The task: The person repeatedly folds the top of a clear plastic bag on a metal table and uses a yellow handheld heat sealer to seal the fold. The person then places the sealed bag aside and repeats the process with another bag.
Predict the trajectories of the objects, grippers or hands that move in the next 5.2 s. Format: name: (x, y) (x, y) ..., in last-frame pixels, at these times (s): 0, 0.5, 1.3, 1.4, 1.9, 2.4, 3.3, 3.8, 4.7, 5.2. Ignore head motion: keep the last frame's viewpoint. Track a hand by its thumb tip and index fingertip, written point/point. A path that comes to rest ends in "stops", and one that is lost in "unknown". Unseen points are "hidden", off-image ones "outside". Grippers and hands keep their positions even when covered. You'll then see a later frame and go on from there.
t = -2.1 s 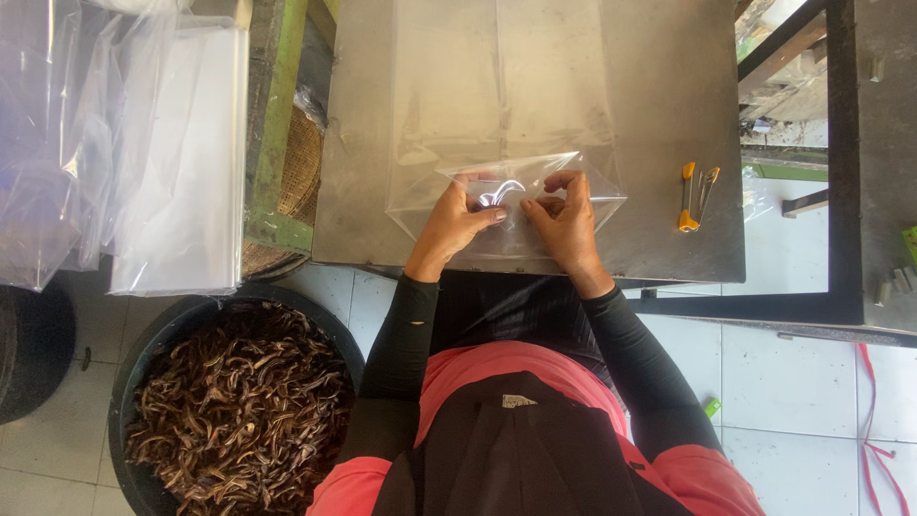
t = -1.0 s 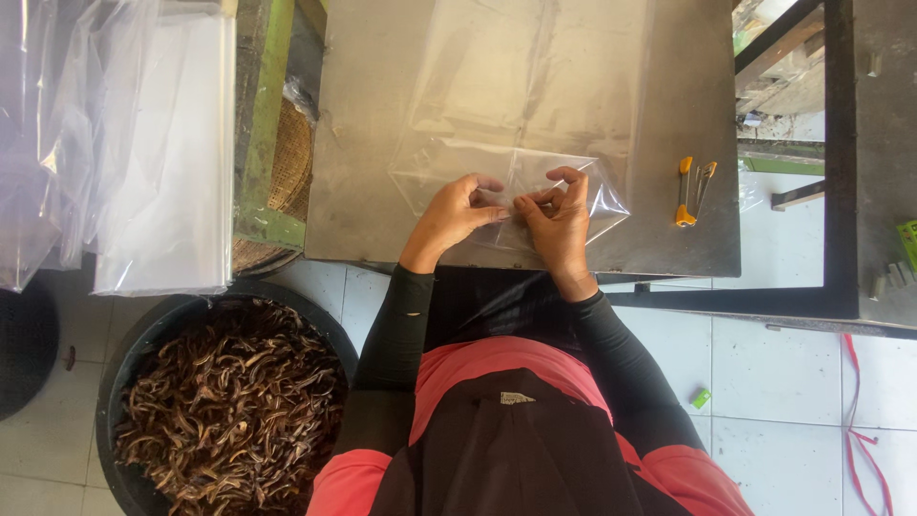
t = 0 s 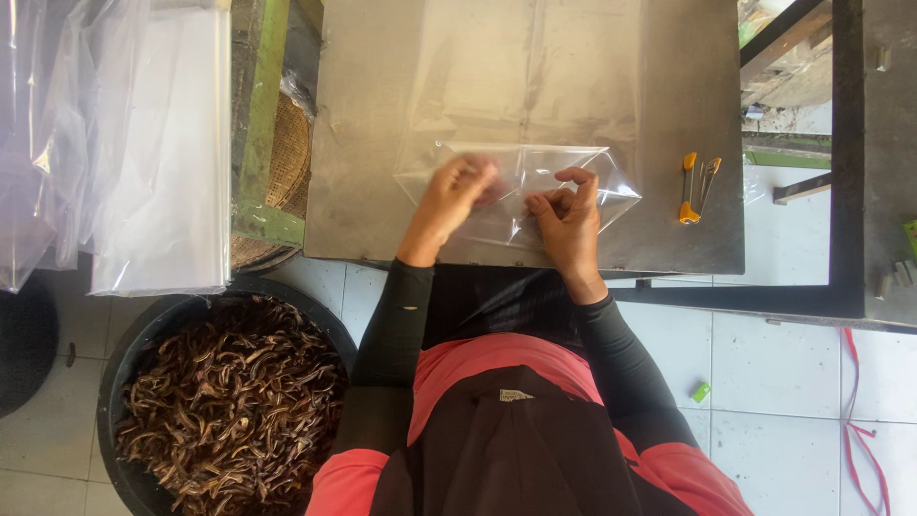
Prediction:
left hand: (487, 170)/(495, 169) (502, 187)/(497, 161) (504, 207)/(502, 202) (502, 208)/(501, 201) (440, 156)/(452, 146) (510, 232)/(506, 196) (501, 228)/(502, 201) (466, 169)/(446, 131) (476, 222)/(458, 199) (495, 189)/(475, 191)
right hand: (531, 196)/(558, 176) (530, 194)/(553, 177) (536, 190)/(562, 166) (525, 196)/(554, 166) (518, 195)/(545, 176) (518, 187)/(538, 167) (506, 190)/(530, 135) (500, 196)/(529, 134) (502, 194)/(532, 133) (537, 189)/(549, 194)

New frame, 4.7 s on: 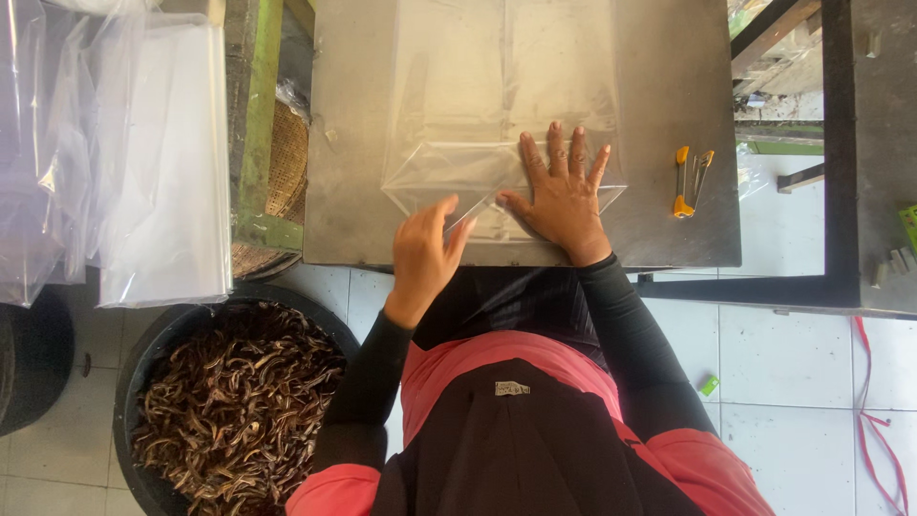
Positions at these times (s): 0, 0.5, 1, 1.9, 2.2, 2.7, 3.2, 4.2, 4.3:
yellow stapler-style hand sealer: (688, 183) (688, 183) (688, 183) (688, 183) (688, 183) (688, 183) (689, 178) (533, 203) (531, 204)
left hand: (471, 224)/(453, 202) (490, 191)/(470, 193) (500, 193)/(478, 194) (495, 186)/(476, 164) (493, 191)/(481, 165) (499, 208)/(485, 171) (499, 205)/(490, 176) (498, 208)/(494, 191) (497, 206)/(493, 185)
right hand: (497, 196)/(526, 133) (532, 189)/(544, 194) (515, 204)/(527, 201) (533, 166)/(540, 170) (530, 175)/(537, 173) (520, 190)/(530, 184) (661, 180)/(702, 157) (531, 211)/(524, 200) (526, 212)/(519, 196)

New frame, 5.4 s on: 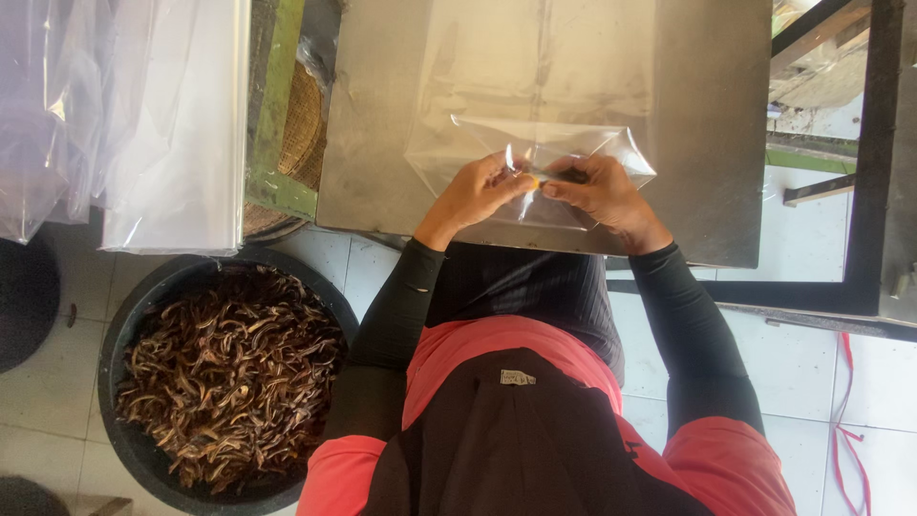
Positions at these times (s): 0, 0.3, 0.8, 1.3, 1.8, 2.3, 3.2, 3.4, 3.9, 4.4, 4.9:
yellow stapler-style hand sealer: (559, 178) (544, 180) (549, 181) (575, 195) (569, 186) (576, 182) (563, 180) (562, 181) (570, 206) (561, 203) (578, 196)
left hand: (525, 177)/(527, 169) (504, 151)/(520, 171) (524, 180)/(525, 175) (530, 190)/(535, 182) (532, 200)/(536, 180) (540, 205)/(539, 169) (541, 198)/(538, 177) (538, 184)/(532, 183) (528, 215)/(535, 162) (531, 221)/(534, 179) (525, 201)/(527, 168)
right hand: (546, 191)/(543, 179) (533, 186)/(531, 176) (536, 188)/(535, 181) (567, 206)/(563, 186) (561, 197)/(562, 182) (567, 185)/(563, 177) (557, 186)/(557, 173) (554, 187)/(555, 179) (562, 213)/(558, 194) (552, 209)/(555, 194) (575, 211)/(576, 187)

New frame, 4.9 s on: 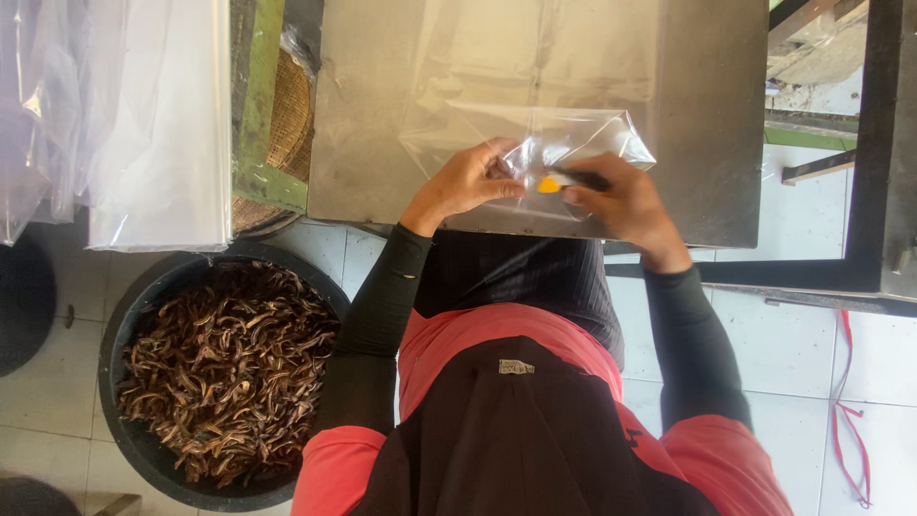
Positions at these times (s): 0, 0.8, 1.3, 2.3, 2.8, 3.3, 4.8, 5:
clear plastic bag with folded end: (536, 92) (518, 84) (525, 74) (513, 71) (87, 135) hidden outside outside
yellow stapler-style hand sealer: (575, 181) (698, 156) stops
left hand: (521, 186)/(522, 153) (495, 134)/(475, 143) (509, 151)/(496, 102) (400, 78)/(397, 73) outside unknown
right hand: (572, 196)/(573, 172) (511, 188)/(501, 138) (504, 177)/(516, 122) (592, 133)/(606, 115) (588, 131)/(599, 116) (582, 130)/(592, 115) stops

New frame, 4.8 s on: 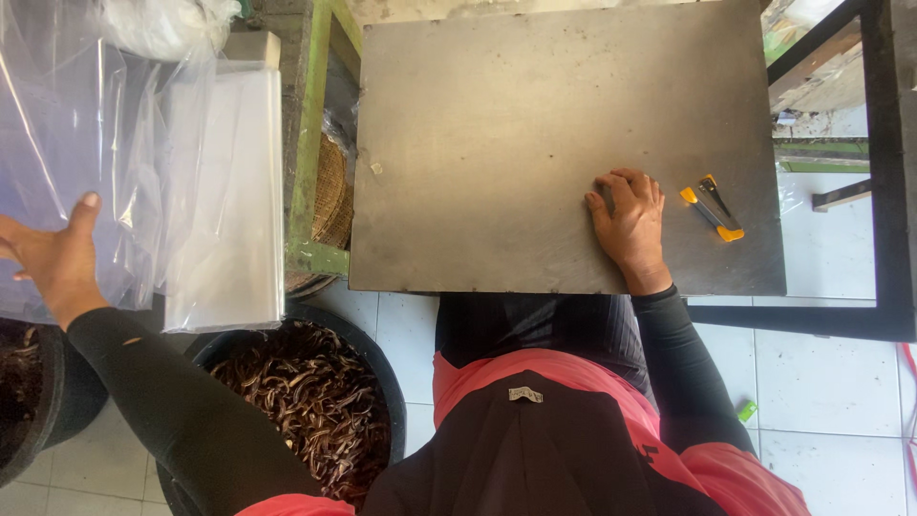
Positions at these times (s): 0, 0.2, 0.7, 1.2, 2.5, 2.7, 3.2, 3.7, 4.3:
clear plastic bag with folded end: (79, 172) (77, 168) (54, 170) (56, 181) (57, 170) (54, 169) (45, 154) (49, 164) (38, 163)
left hand: (100, 210)/outside (103, 219)/outside outside outside (12, 249)/outside (28, 255)/outside outside outside (66, 35)/(1, 16)

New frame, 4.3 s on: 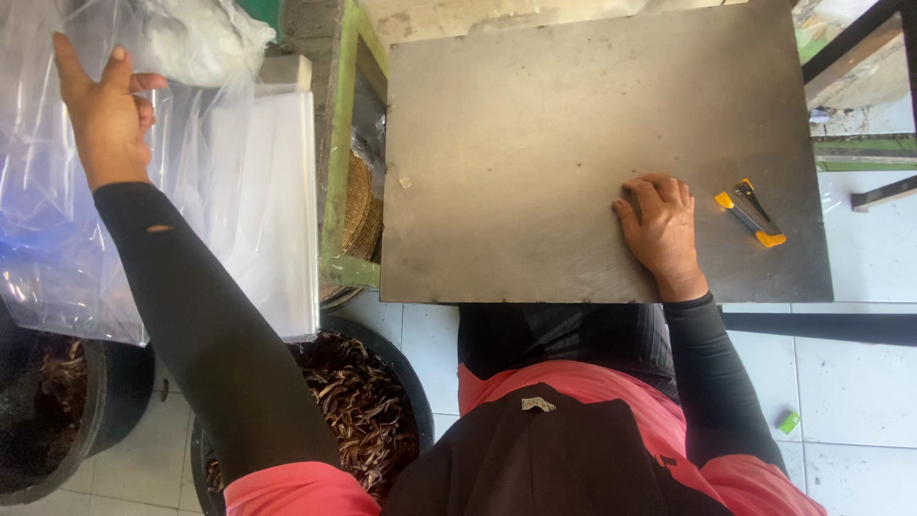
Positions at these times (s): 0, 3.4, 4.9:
clear plastic bag with folded end: (93, 179) (242, 266) (242, 266)
left hand: (121, 61)/(64, 45) (524, 292)/(524, 280) (523, 332)/(491, 299)
right hand: (618, 205)/(628, 187) outside (523, 357)/(502, 333)

